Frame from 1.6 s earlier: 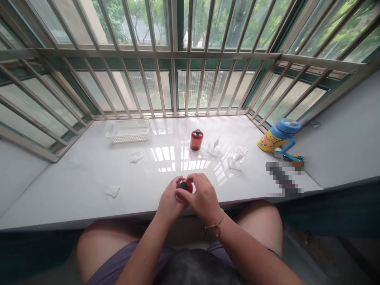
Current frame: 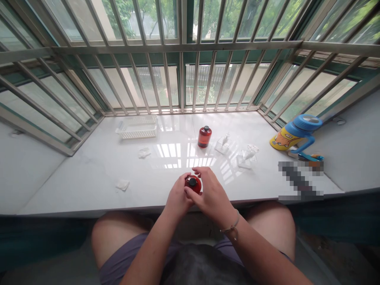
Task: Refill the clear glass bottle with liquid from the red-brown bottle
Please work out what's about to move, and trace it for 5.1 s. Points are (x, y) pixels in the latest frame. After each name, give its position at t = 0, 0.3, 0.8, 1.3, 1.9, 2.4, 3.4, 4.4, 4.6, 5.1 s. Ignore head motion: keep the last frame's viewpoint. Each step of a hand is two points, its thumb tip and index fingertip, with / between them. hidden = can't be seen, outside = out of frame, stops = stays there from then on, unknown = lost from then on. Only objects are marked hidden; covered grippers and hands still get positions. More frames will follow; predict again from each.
red-brown bottle: (193, 186) (193, 186) (192, 186) (193, 186) (192, 187) (192, 187) (192, 185) (177, 172) stops
black bottle cap: (192, 183) (193, 182) (192, 181) (193, 182) (203, 174) (234, 176) (266, 175) hidden hidden (268, 176)
clear square glass bottle: (245, 161) (245, 161) (245, 161) (245, 161) (245, 161) (245, 161) (245, 161) (246, 159) (243, 170) (213, 211)
white pump dispenser top: (249, 153) (249, 153) (249, 153) (249, 153) (249, 153) (249, 153) (249, 153) (251, 151) (247, 164) (223, 206)
left hand: (198, 192)/(191, 175) (197, 192)/(191, 175) (195, 192)/(191, 175) (196, 191)/(191, 175) (200, 193)/(190, 175) (199, 192)/(190, 175) (199, 191)/(190, 174) (187, 176)/(175, 163) (185, 176)/(169, 161) (216, 226)/(211, 197)
right hand: (191, 187)/(192, 171) (193, 188)/(192, 173) (191, 186)/(188, 172) (191, 188)/(189, 172) (203, 178)/(205, 165) (233, 178)/(236, 168) (264, 177)/(269, 167) (246, 155)/(252, 150) (240, 166)/(247, 159) (213, 214)/(223, 202)

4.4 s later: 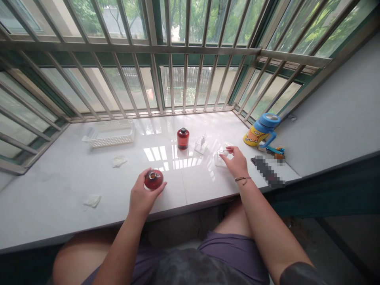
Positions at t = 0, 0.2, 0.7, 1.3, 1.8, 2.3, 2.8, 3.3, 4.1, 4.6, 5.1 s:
clear square glass bottle: (221, 159) (217, 170) (189, 217) (186, 222) (185, 216) (184, 216) (184, 215) (182, 215) (186, 222) (185, 220) (184, 218)
white pump dispenser top: (224, 151) (219, 164) (195, 211) (189, 214) (186, 209) (188, 209) (187, 206) (189, 206) (197, 207) (194, 205) (194, 205)
left hand: (165, 182)/(151, 170) (162, 182)/(145, 169) (195, 231)/(189, 202) (188, 241)/(183, 206) (186, 227)/(180, 202) (185, 225)/(181, 201) (183, 223)/(179, 201) (189, 223)/(181, 201) (190, 240)/(186, 208) (190, 235)/(184, 206) (189, 234)/(183, 205)
right hand: (222, 154)/(227, 149) (216, 166)/(222, 159) (189, 220)/(198, 206) (190, 227)/(192, 191) (188, 226)/(201, 183) (187, 222)/(200, 182) (187, 222)/(201, 183) (187, 213)/(198, 184) (202, 217)/(209, 179) (201, 214)/(207, 181) (200, 212)/(208, 179)

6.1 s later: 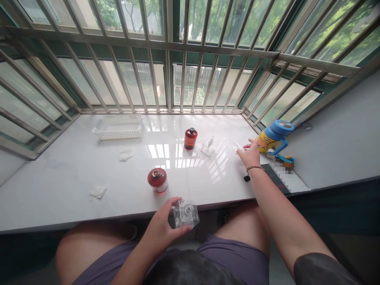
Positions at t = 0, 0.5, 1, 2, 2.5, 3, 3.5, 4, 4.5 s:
red-brown bottle: (158, 180) (158, 180) (158, 180) (158, 180) (158, 180) (158, 180) (158, 180) (165, 185) (176, 200)
clear square glass bottle: (186, 215) (187, 213) (191, 192) (191, 188) (191, 188) (191, 188) (191, 188) (198, 185) (197, 187)
white pump dispenser top: (244, 147) (236, 149) stops
left hand: (187, 227)/(181, 201) (187, 225)/(182, 199) (193, 201)/(185, 182) (187, 247)/(176, 203) unknown
right hand: (237, 149)/(248, 140) (236, 149)/(239, 145) (239, 151)/(240, 147) (200, 262)/(192, 253) unknown

